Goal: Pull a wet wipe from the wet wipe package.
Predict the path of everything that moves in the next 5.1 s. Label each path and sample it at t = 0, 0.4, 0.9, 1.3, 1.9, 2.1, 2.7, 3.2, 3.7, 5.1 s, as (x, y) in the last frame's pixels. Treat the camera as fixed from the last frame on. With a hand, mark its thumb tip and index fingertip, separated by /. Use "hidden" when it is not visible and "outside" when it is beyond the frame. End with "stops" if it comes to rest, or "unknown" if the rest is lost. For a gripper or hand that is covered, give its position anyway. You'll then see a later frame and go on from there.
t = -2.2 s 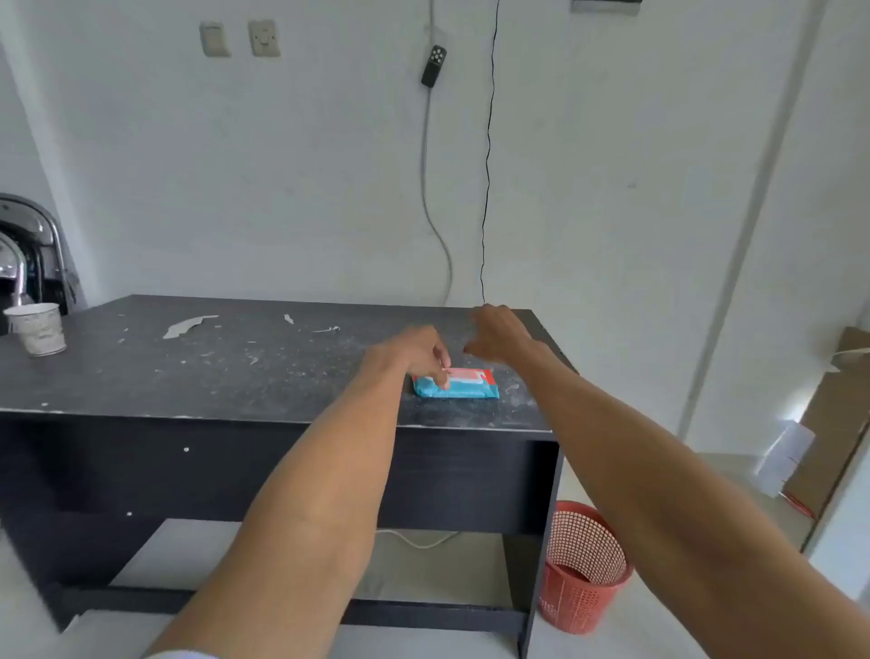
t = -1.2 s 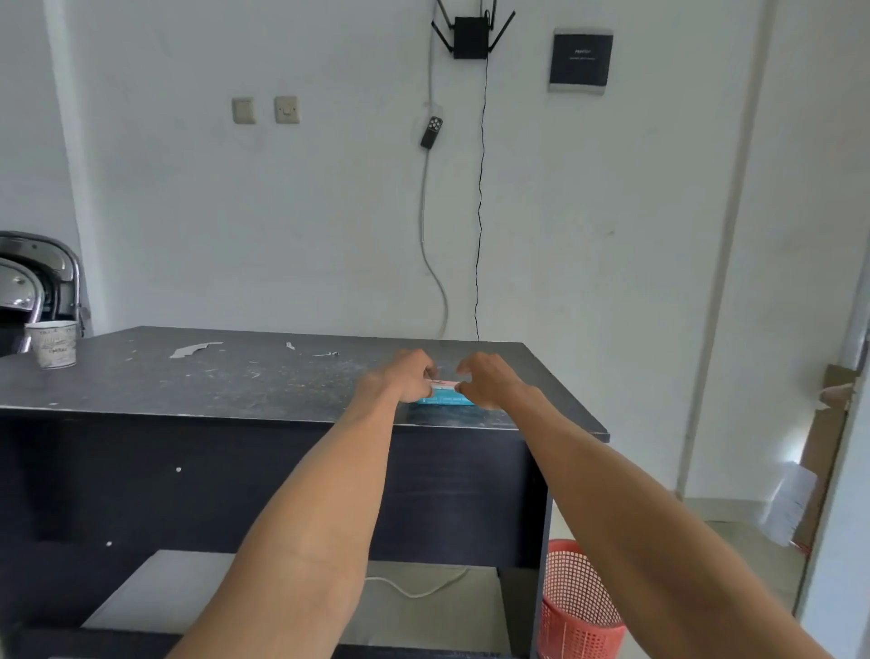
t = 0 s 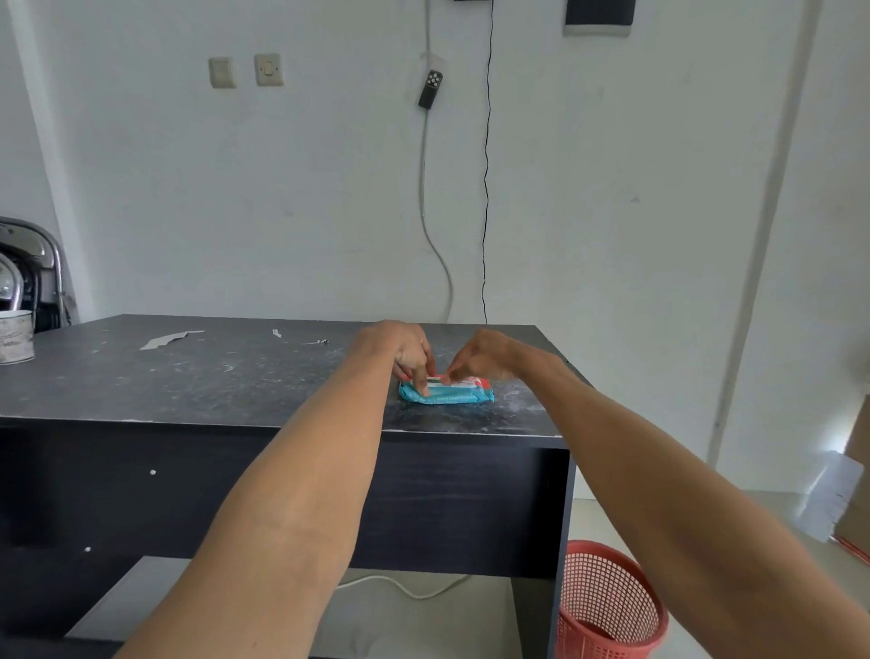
white wet wipe: hidden hidden hidden hidden hidden (443, 363) (478, 345) (501, 358) (479, 373) (472, 391)
left hand: (426, 393)/(431, 376) (441, 377)/(425, 346) (438, 371)/(422, 360) (435, 376)/(421, 358) (427, 373)/(420, 363) (422, 375)/(419, 365) (425, 379)/(422, 348) (437, 377)/(435, 369) (430, 378)/(428, 373) (430, 380)/(429, 378)
right hand: (445, 379)/(445, 375) (453, 348)/(462, 343) (459, 376)/(462, 375) (456, 371)/(455, 374) (445, 373)/(450, 373) (452, 364)/(454, 367) (485, 311)/(492, 323) (498, 319)/(491, 322) (456, 346)/(464, 346) (463, 375)/(465, 363)

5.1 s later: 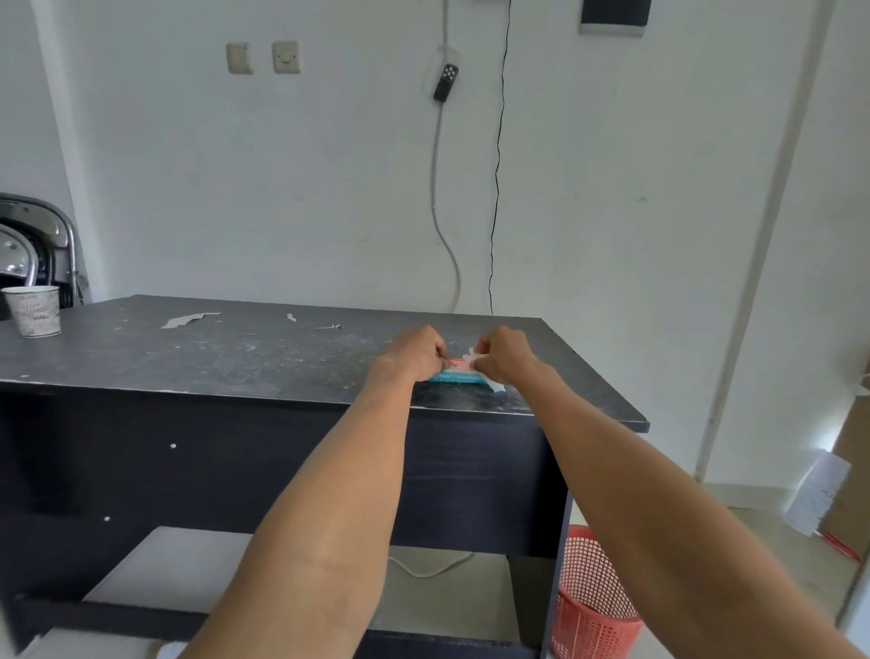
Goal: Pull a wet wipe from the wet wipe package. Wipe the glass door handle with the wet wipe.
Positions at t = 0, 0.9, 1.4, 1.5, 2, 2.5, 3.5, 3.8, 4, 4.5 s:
white wet wipe: (487, 375) (511, 39) outside outside outside outside outside outside outside outside
blue and red wet wipe package: (458, 372) (475, 192) hidden hidden hidden hidden hidden hidden hidden hidden
left hand: (447, 363)/(446, 361) (493, 42)/(496, 35) outside outside outside outside outside outside outside outside
right hand: (479, 359)/(480, 348) (513, 2)/(511, 12) outside outside outside outside outside outside outside outside

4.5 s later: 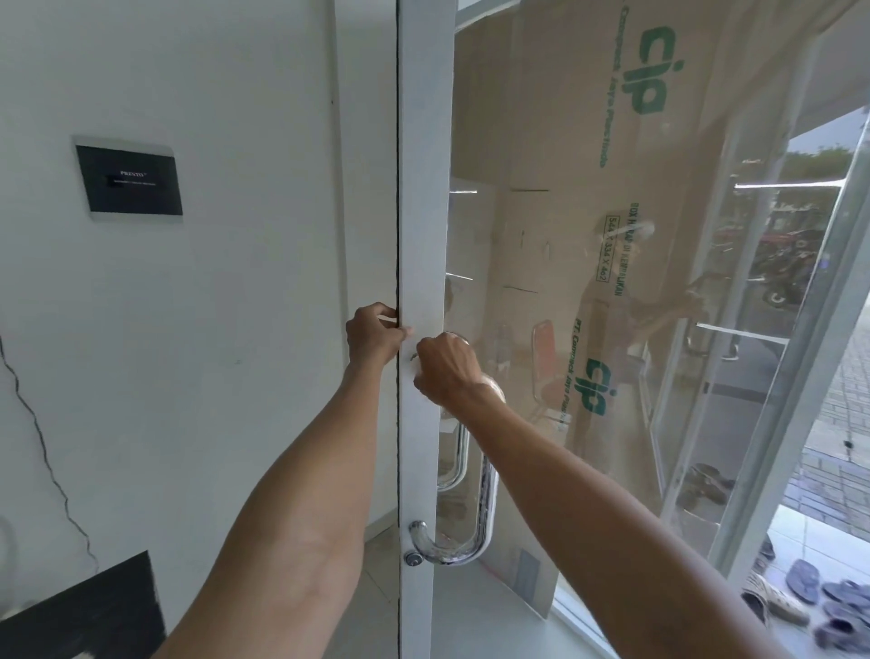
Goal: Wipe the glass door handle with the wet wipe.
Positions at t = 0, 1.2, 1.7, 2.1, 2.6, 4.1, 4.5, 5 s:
white wet wipe: (415, 364) (441, 383) (454, 385) (474, 394) (502, 403) (503, 437) (502, 428) (501, 425)
right hand: (434, 368)/(431, 360) (452, 391)/(450, 376) (465, 399)/(461, 372) (480, 400)/(484, 372) (494, 409)/(504, 389) (492, 440)/(503, 438) (492, 433)/(503, 431) (494, 427)/(503, 430)

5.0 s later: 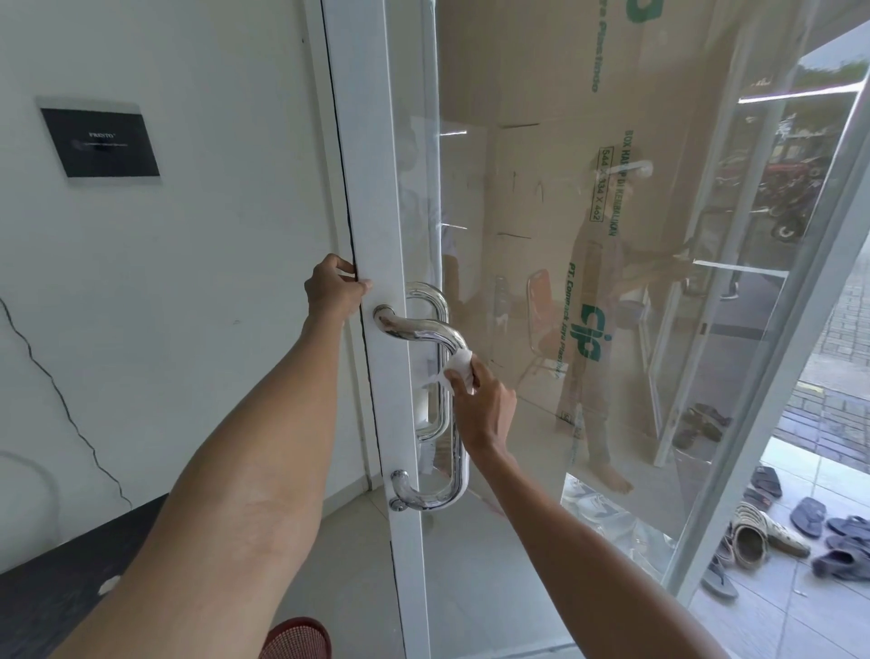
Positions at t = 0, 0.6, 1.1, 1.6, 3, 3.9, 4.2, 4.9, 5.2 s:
white wet wipe: (458, 367) (458, 399) (459, 404) (458, 420) (460, 455) (458, 463) (457, 468) (454, 466) (457, 478)
left hand: (367, 280)/(352, 272) (366, 279)/(351, 273) (368, 282)/(353, 274) (368, 279)/(353, 273) (362, 355)/(361, 336) (359, 352)/(367, 340) (384, 379)/(390, 369) (435, 472)/(440, 466) (448, 493)/(455, 471)
right hand: (449, 369)/(461, 372) (450, 402)/(463, 404) (451, 405)/(464, 406) (450, 421)/(464, 421) (452, 458)/(462, 460) (449, 465)/(458, 471) (448, 469)/(458, 469) (449, 465)/(461, 469) (464, 466)/(464, 479)

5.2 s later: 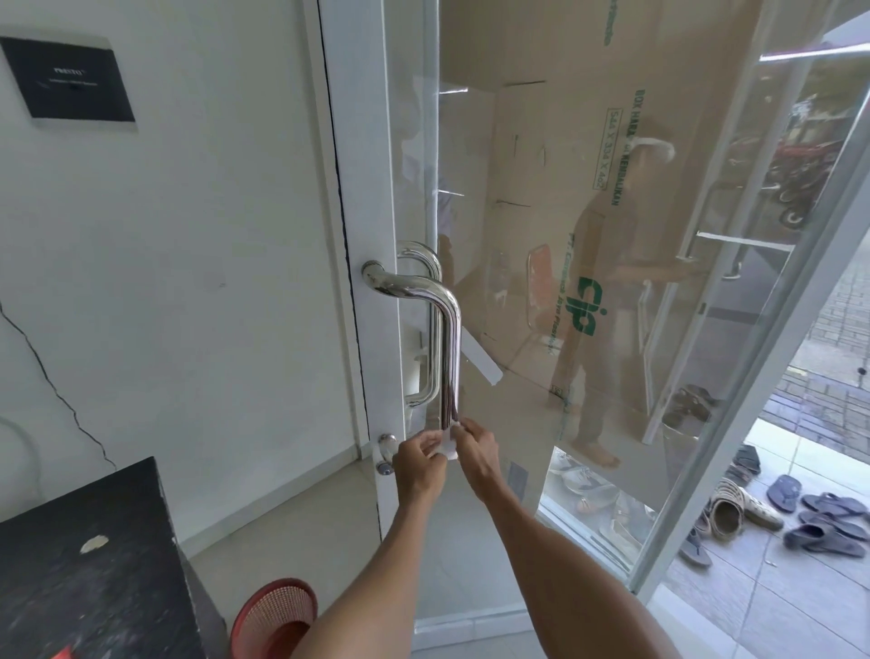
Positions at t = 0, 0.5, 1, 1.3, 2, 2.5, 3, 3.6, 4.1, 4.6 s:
white wet wipe: (446, 444) (446, 431) (443, 412) (444, 414) (473, 375) (462, 384) (469, 356) (466, 344) (443, 291) (419, 284)
left hand: (436, 459)/(444, 438) (474, 439)/(451, 414) (449, 419)/(453, 398) (454, 409)/(465, 408) (457, 377)/(469, 379) (452, 392)/(455, 357) (464, 360)/(446, 340) (466, 345)/(459, 343) (434, 281)/(446, 304) (398, 269)/(394, 287)
right hand: (453, 432)/(453, 445) (447, 396)/(441, 389) (462, 386)/(448, 391) (466, 389)/(452, 391) (466, 431)/(456, 414) (452, 430)/(456, 430) (450, 424)/(460, 425) (449, 424)/(461, 418) (451, 422)/(460, 416) (447, 416)/(454, 406)

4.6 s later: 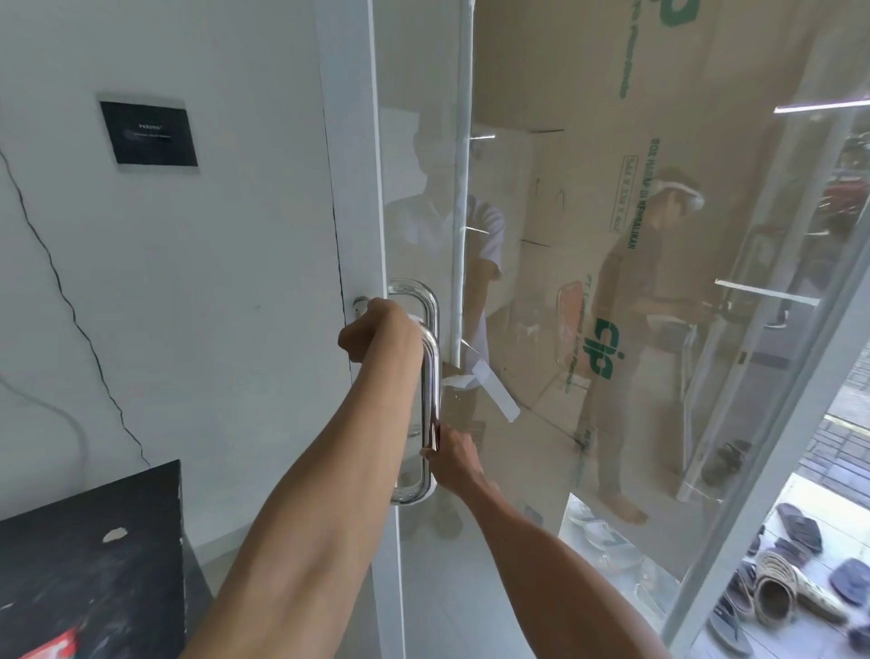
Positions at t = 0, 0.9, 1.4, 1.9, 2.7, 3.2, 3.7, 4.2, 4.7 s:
white wet wipe: (390, 321) (352, 307) hidden hidden hidden hidden hidden hidden hidden
left hand: (373, 307)/(372, 322) (349, 264)/(322, 267) (362, 257)/(345, 240) (360, 258)/(356, 254) stops
right hand: (423, 449)/(433, 439) (359, 313)/(366, 312) (357, 314)/(360, 313) (366, 335)/(369, 304) (363, 331)/(371, 310) (366, 338)/(376, 314) (376, 334)/(386, 312) (362, 340)/(371, 316) (374, 326)/(374, 317)

